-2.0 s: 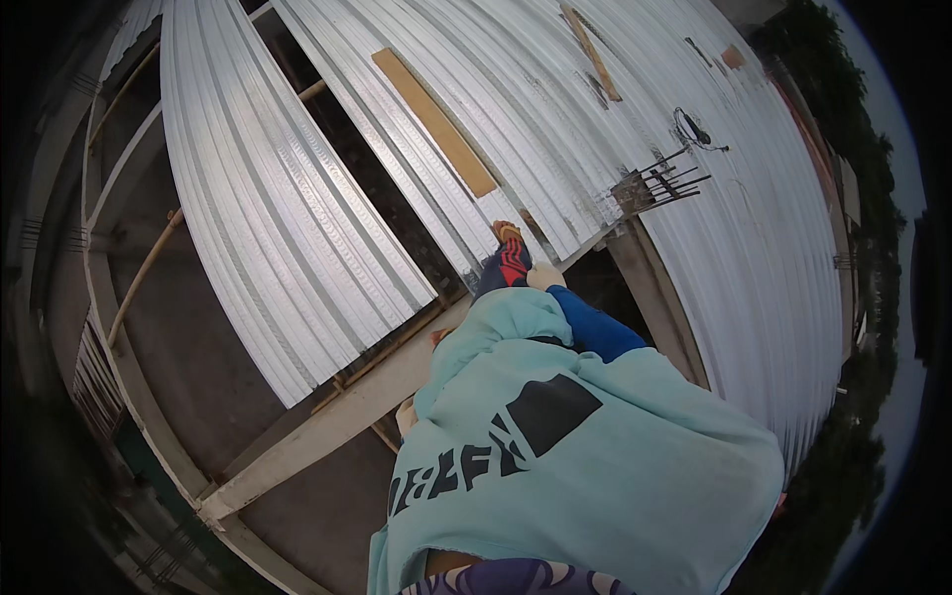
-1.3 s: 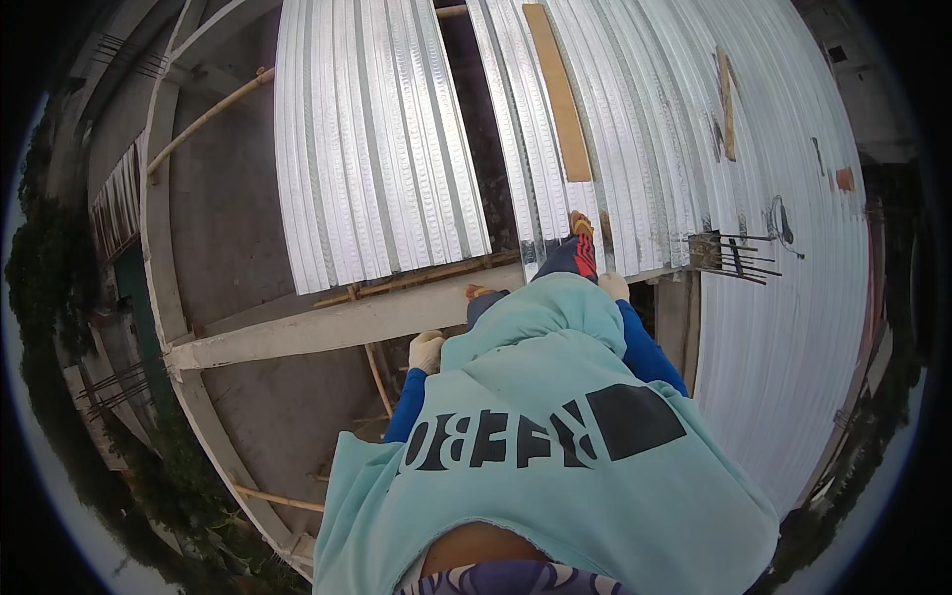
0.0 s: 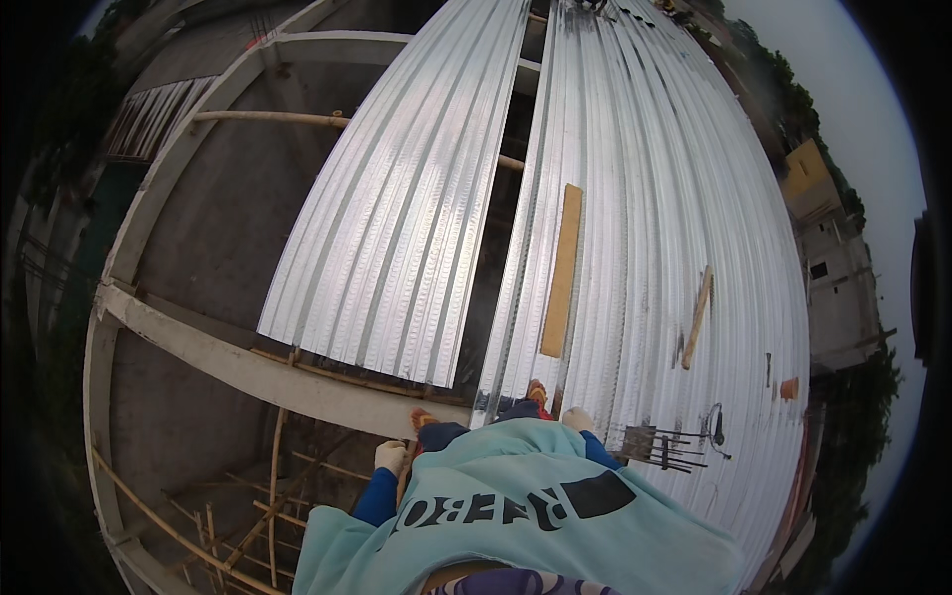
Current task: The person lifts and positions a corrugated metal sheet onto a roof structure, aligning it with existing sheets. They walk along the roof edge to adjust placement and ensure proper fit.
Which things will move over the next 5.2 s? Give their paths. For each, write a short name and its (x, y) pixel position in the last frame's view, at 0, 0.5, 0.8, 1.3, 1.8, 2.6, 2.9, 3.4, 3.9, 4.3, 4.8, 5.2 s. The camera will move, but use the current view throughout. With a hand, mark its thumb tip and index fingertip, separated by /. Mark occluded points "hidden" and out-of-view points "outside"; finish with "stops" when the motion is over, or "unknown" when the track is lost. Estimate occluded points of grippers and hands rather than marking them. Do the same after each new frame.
left hand: (406, 453)/(406, 446) (394, 451)/(395, 444) (397, 447)/(396, 441) (427, 482)/(426, 476) (389, 483)/(390, 476) (398, 465)/(399, 457) (407, 461)/(406, 452) (419, 459)/(419, 451) (378, 453)/(380, 447) (395, 444)/(399, 438) (395, 439)/(397, 432) (390, 436)/(392, 429)
right hand: (566, 411)/(566, 415) (571, 410)/(573, 412) (566, 396)/(567, 396) (560, 361)/(558, 359) (529, 384)/(529, 388) (535, 384)/(536, 389) (558, 385)/(559, 391) (566, 393)/(567, 399) (553, 403)/(553, 406) (547, 407)/(549, 408) stops

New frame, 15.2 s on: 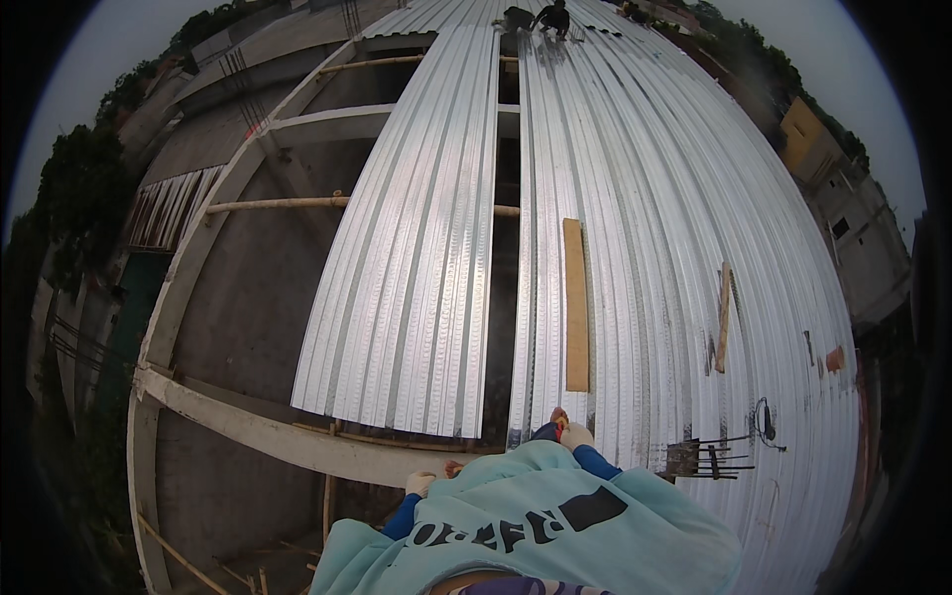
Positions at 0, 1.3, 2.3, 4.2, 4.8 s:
right hand: (563, 428)/(563, 432) (574, 438)/(578, 443) stops

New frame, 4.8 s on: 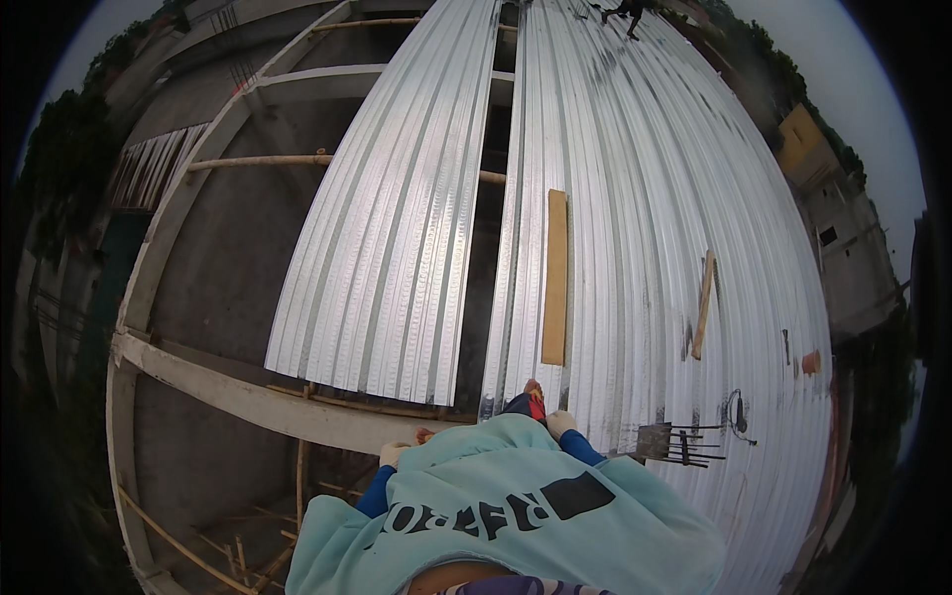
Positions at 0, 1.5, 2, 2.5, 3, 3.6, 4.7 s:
left hand: (412, 448)/(409, 448) (404, 448)/(403, 448) (407, 449)/(403, 447) (405, 452)/(405, 452) (402, 454)/(399, 455) (411, 449)/(411, 447) (401, 428)/(403, 424)
right hand: (547, 415)/(548, 419) (543, 422)/(549, 427) (547, 419)/(551, 426) (544, 418)/(548, 422) (543, 429)/(547, 433) (552, 415)/(550, 422) (534, 465)/(533, 466)

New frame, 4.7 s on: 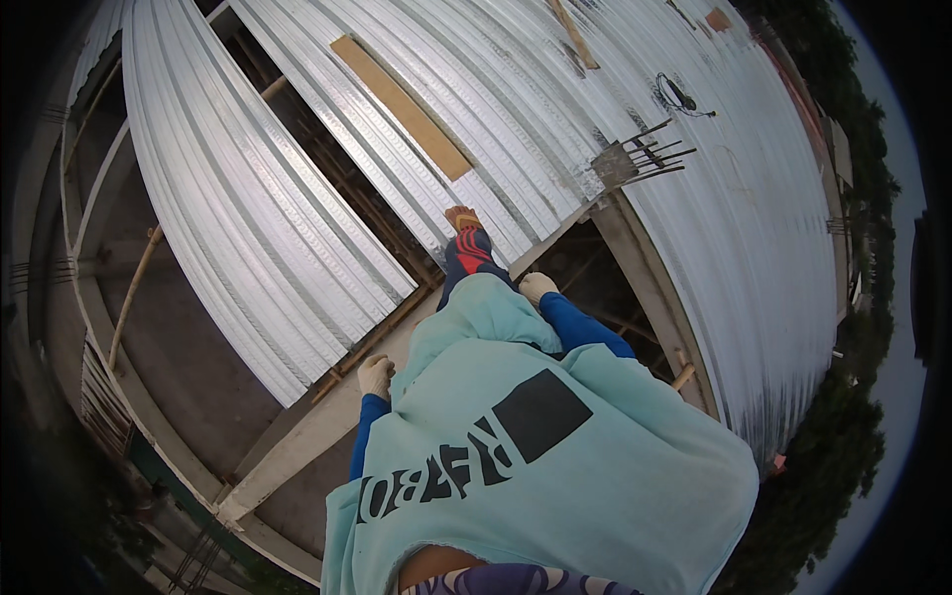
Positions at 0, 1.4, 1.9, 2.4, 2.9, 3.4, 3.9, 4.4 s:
left hand: (387, 363)/(387, 357) (397, 355)/(398, 350) (390, 348)/(389, 344) (410, 358)/(413, 353) (409, 400)/(408, 395) (534, 338)/(534, 339) (473, 259)/(473, 261) (429, 283)/(434, 291)
right hand: (517, 286)/(518, 285) (515, 276)/(518, 279) (515, 274)/(517, 275) (532, 246)/(529, 249) (545, 205)/(548, 203) (462, 107)/(465, 110) (425, 180)/(431, 182) (390, 237)/(398, 236)

